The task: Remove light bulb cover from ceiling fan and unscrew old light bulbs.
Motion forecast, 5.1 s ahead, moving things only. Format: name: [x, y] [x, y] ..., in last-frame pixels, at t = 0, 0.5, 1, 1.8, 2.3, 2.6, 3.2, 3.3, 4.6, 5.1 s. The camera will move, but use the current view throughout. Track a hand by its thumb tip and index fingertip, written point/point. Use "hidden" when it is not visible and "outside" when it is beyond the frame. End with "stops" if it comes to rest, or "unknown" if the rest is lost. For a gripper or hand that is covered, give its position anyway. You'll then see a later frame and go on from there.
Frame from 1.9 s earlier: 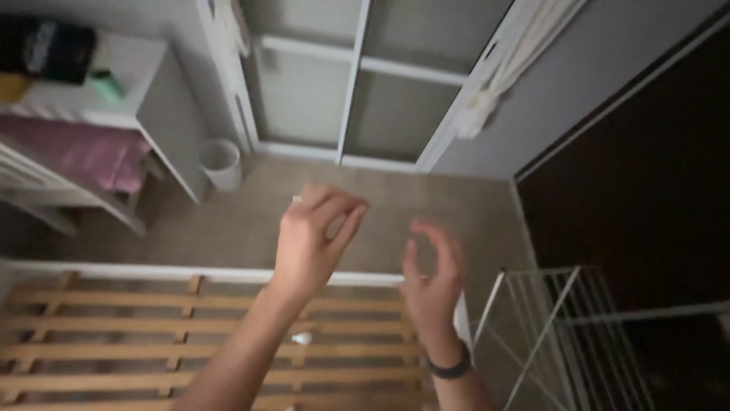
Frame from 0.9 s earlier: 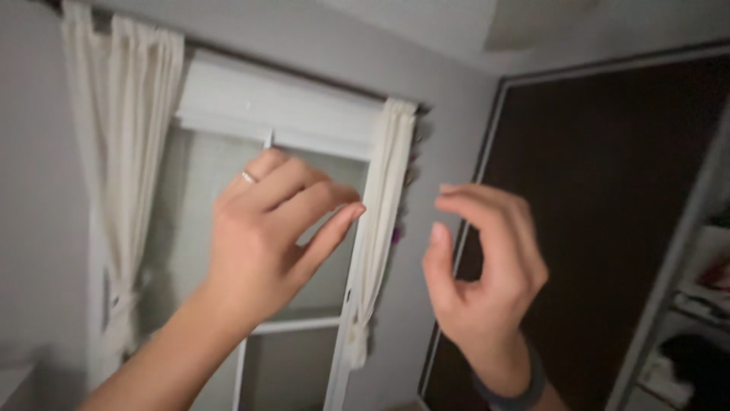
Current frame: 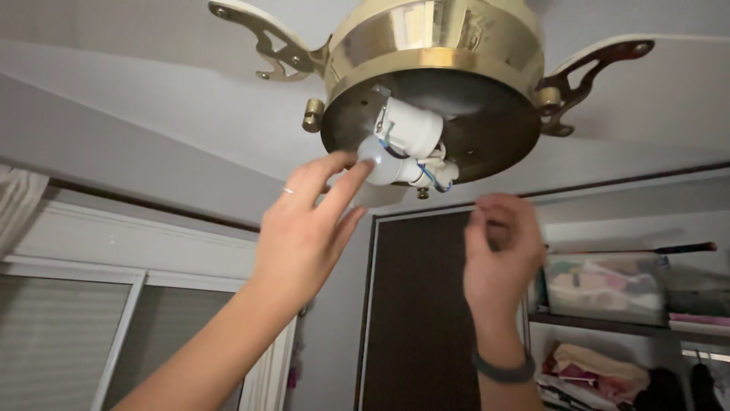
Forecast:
white light bulb: [386, 163] [386, 163] [375, 162] [367, 155] [373, 157] [369, 153] [371, 154] [371, 154] [365, 155] [359, 154]
left hand: [361, 211]/[369, 168] [365, 191]/[371, 136] [360, 175]/[358, 132] [359, 179]/[346, 118] [374, 186]/[350, 116] [360, 171]/[345, 126] [371, 167]/[346, 118] [365, 181]/[348, 116] [361, 183]/[330, 124] [355, 154]/[325, 139]
right hand: [481, 213]/[488, 201] [459, 195]/[471, 164] [417, 180]/[433, 153] [417, 174]/[427, 157] [421, 174]/[428, 155] [420, 176]/[429, 155] [421, 175]/[427, 153] [419, 176]/[425, 152] [408, 174]/[422, 146] [407, 176]/[419, 147]

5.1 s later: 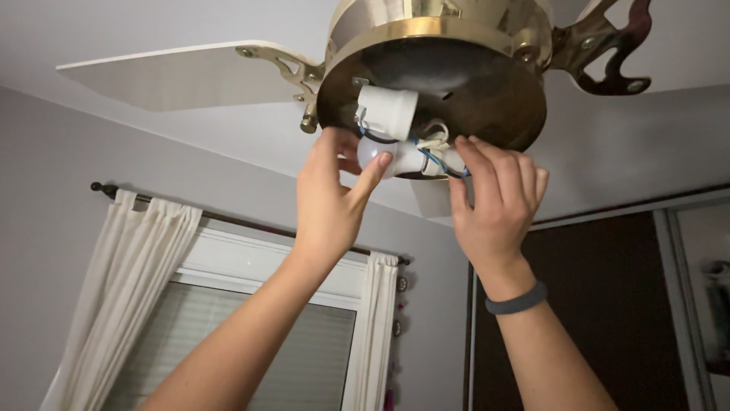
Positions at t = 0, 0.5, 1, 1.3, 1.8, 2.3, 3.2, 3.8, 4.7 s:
white light bulb: [390, 156] [385, 157] [386, 156] [384, 159] outside outside hidden hidden hidden
left hand: [389, 158]/[360, 147] [384, 179]/[354, 135] [379, 153]/[358, 155] [362, 158]/[361, 146] outside outside unknown
right hand: [456, 177]/[460, 142] [452, 177]/[457, 144] [458, 172]/[459, 146] [465, 165]/[462, 140] outside/[394, 403] outside unknown

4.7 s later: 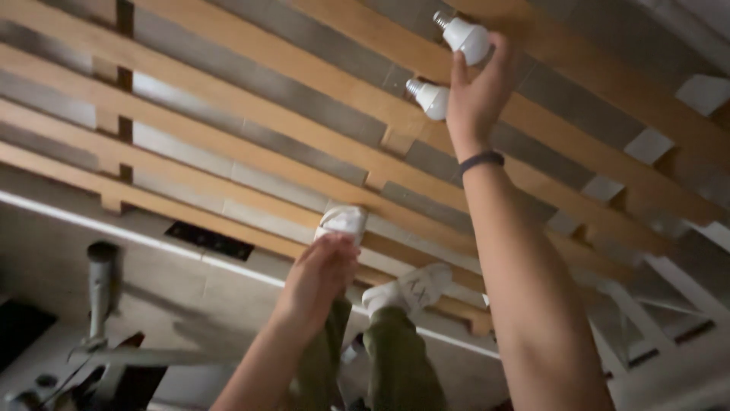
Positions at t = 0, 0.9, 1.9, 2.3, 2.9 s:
left hand: [328, 238]/[344, 242] [291, 284]/[357, 287] unknown
right hand: [450, 57]/[486, 34] [485, 272]/[479, 258] [390, 347]/[382, 318] outside outside

